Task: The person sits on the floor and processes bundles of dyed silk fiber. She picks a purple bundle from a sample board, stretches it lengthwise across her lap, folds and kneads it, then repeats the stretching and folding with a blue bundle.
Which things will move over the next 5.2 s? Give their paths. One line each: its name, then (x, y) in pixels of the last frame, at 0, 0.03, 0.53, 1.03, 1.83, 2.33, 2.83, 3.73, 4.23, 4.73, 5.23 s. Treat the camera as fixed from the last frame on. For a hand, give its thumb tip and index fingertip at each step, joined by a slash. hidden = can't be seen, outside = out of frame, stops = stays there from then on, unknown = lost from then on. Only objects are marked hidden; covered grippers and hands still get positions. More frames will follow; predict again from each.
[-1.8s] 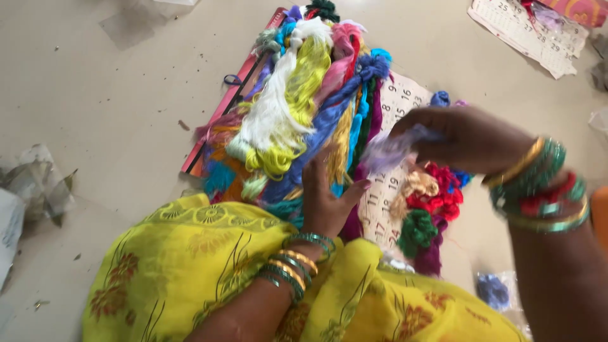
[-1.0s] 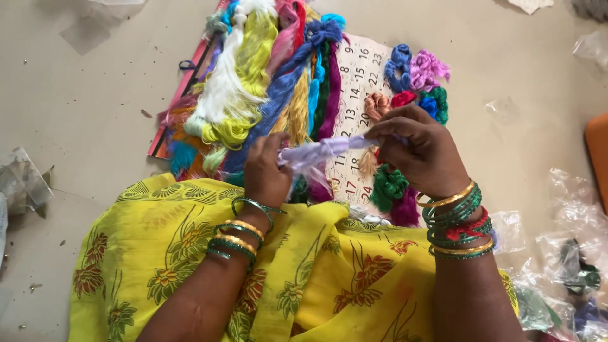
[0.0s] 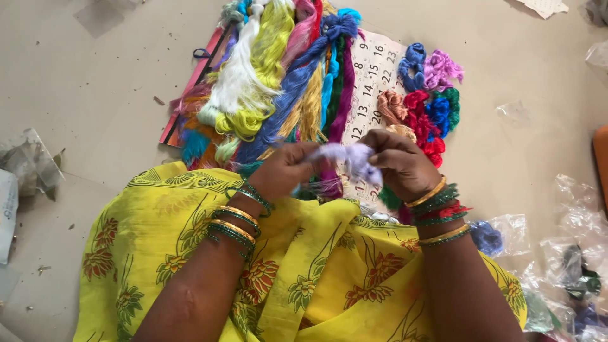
lavender silk fiber bundle: (351, 158) (350, 155) (345, 140) (357, 154) (326, 148) (346, 135) (312, 126) (405, 65) stops
long magenta-purple silk fiber bundle: (342, 109) (342, 109) (342, 109) (342, 109) (342, 109) (342, 109) (342, 109) (342, 109) (344, 99) (358, 179) (444, 325)
left hand: (324, 167)/(330, 160) (322, 161)/(332, 152) (288, 150)/(269, 120) (340, 170)/(341, 162) (318, 148)/(328, 138) (294, 131)/(287, 128) (315, 148)/(317, 131) (337, 148)/(329, 135) (336, 146)/(331, 137) (376, 207)/(389, 182) (354, 317)/(351, 311)
right hand: (374, 163)/(359, 150) (373, 165)/(361, 153) (418, 144)/(410, 141) (370, 167)/(365, 155) (310, 186)/(305, 169) (343, 153)/(338, 131) (313, 138)/(317, 121) (361, 46)/(374, 41) (363, 47)/(370, 46) (381, 198)/(381, 194) outside

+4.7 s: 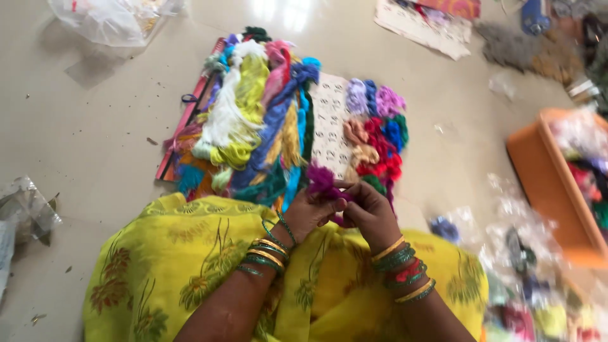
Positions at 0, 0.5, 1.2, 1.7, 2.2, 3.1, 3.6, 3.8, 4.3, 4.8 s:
long magenta-purple silk fiber bundle: (328, 190) (407, 272) (422, 327) (381, 320) (406, 323) (387, 327) (377, 311) (373, 316) (357, 294) (378, 307)
left hand: (344, 205)/(350, 188) (348, 261)/(345, 259) (338, 312)/(341, 296) (318, 311)/(319, 296) (302, 307)/(303, 292) (297, 296)/(301, 281) (296, 284)/(300, 276) (297, 281)/(299, 269) (291, 270)/(291, 262) (295, 278)/(298, 267)
right hand: (346, 200)/(346, 197) (530, 306)/(521, 294) (357, 309)/(351, 291) outside/(498, 332) (355, 322)/(343, 296) (328, 322)/(322, 288) outside/(496, 329) outside/(488, 318) (373, 309)/(362, 295) outside/(492, 325)

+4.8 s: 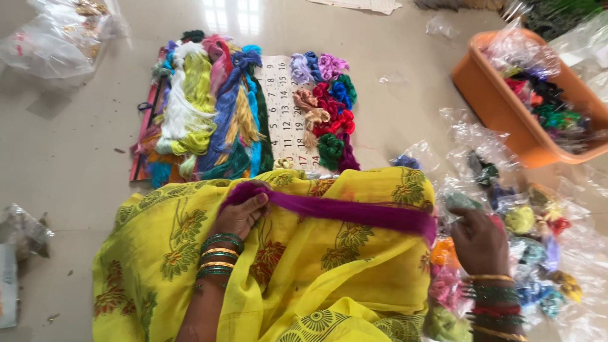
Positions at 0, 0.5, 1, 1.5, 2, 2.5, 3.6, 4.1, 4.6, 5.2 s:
long magenta-purple silk fiber bundle: (342, 210) (364, 211) (337, 215) (356, 208) (338, 211) (349, 212) (345, 220) (331, 227) (344, 223) (334, 209)
left hand: (263, 197)/(266, 190) (259, 201)/(263, 196) (259, 199)/(263, 191) (256, 198)/(259, 192) (260, 195)/(262, 189) (257, 198)/(260, 191) (254, 194)/(256, 186) (249, 195)/(255, 189) (254, 197)/(255, 190) (255, 194)/(257, 190)
right hand: (456, 225)/(451, 210) (310, 206)/(296, 190) (471, 226)/(463, 208) (305, 204)/(298, 192) (458, 240)/(458, 218) (290, 207)/(275, 191) (283, 205)/(274, 187) (471, 243)/(481, 234) (290, 208)/(276, 189) (460, 223)/(465, 213)

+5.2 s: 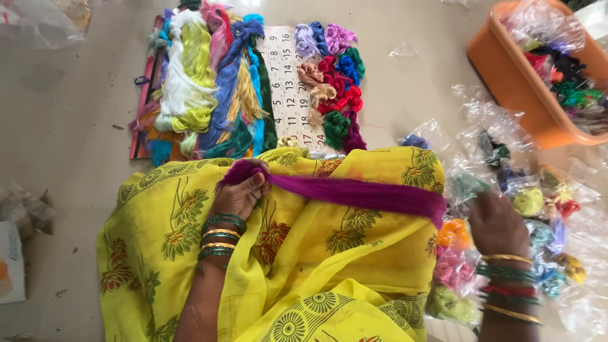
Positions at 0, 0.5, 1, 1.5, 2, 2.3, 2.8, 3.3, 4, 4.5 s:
long magenta-purple silk fiber bundle: (342, 191) (359, 189) (341, 189) (352, 180) (344, 188) (328, 184) (339, 179) (347, 187) (344, 186) (321, 187)
right hand: (472, 206)/(477, 196) (312, 187)/(296, 168) (477, 227)/(482, 211) (299, 178)/(287, 155) (467, 222)/(473, 200) (332, 175)/(342, 145) (419, 193)/(407, 182) (378, 199)/(376, 166) (443, 189)/(440, 176) (332, 188)/(328, 147)

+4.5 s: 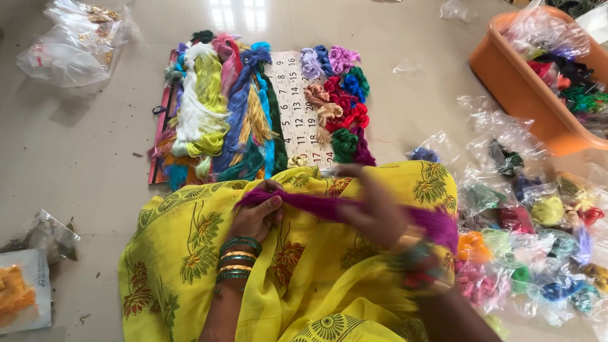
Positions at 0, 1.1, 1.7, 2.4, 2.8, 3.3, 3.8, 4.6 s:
long magenta-purple silk fiber bundle: (333, 208) (346, 210) (353, 193) (358, 208) (364, 196) (351, 202) (342, 191) (357, 210)
left hand: (279, 197)/(278, 191) (287, 205)/(289, 195) (281, 193)/(284, 187) (285, 200)/(284, 193) (289, 199)/(292, 195) (284, 200)/(287, 194) (281, 200)/(283, 194) (290, 207)/(290, 197)
right hand: (344, 209)/(337, 170) (419, 187)/(422, 162) (459, 204)/(461, 208) (303, 204)/(289, 179) (477, 196)/(475, 186) (404, 199)/(416, 174) (424, 180)/(413, 164) (296, 220)/(288, 179)

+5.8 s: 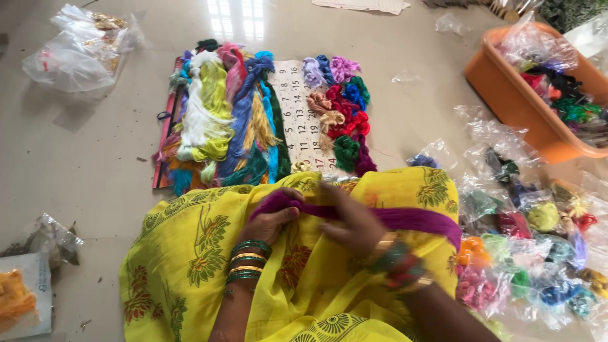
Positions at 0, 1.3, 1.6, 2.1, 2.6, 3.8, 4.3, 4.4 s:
long magenta-purple silk fiber bundle: (375, 218) (370, 212) (345, 203) (364, 213) (368, 214) (336, 229) (382, 219) (388, 219)
left hand: (297, 210)/(298, 198) (293, 208)/(292, 196) (291, 207)/(289, 196) (295, 207)/(295, 198) (293, 208)/(293, 196) (449, 251)/(436, 169) (380, 203)/(391, 212) (390, 218)/(391, 217)
right hand: (320, 229)/(321, 184) (317, 213)/(304, 181) (410, 212)/(392, 196) (501, 249)/(496, 219) (308, 222)/(312, 177) (459, 238)/(445, 227) (403, 264)/(391, 252) (406, 255)/(396, 245)

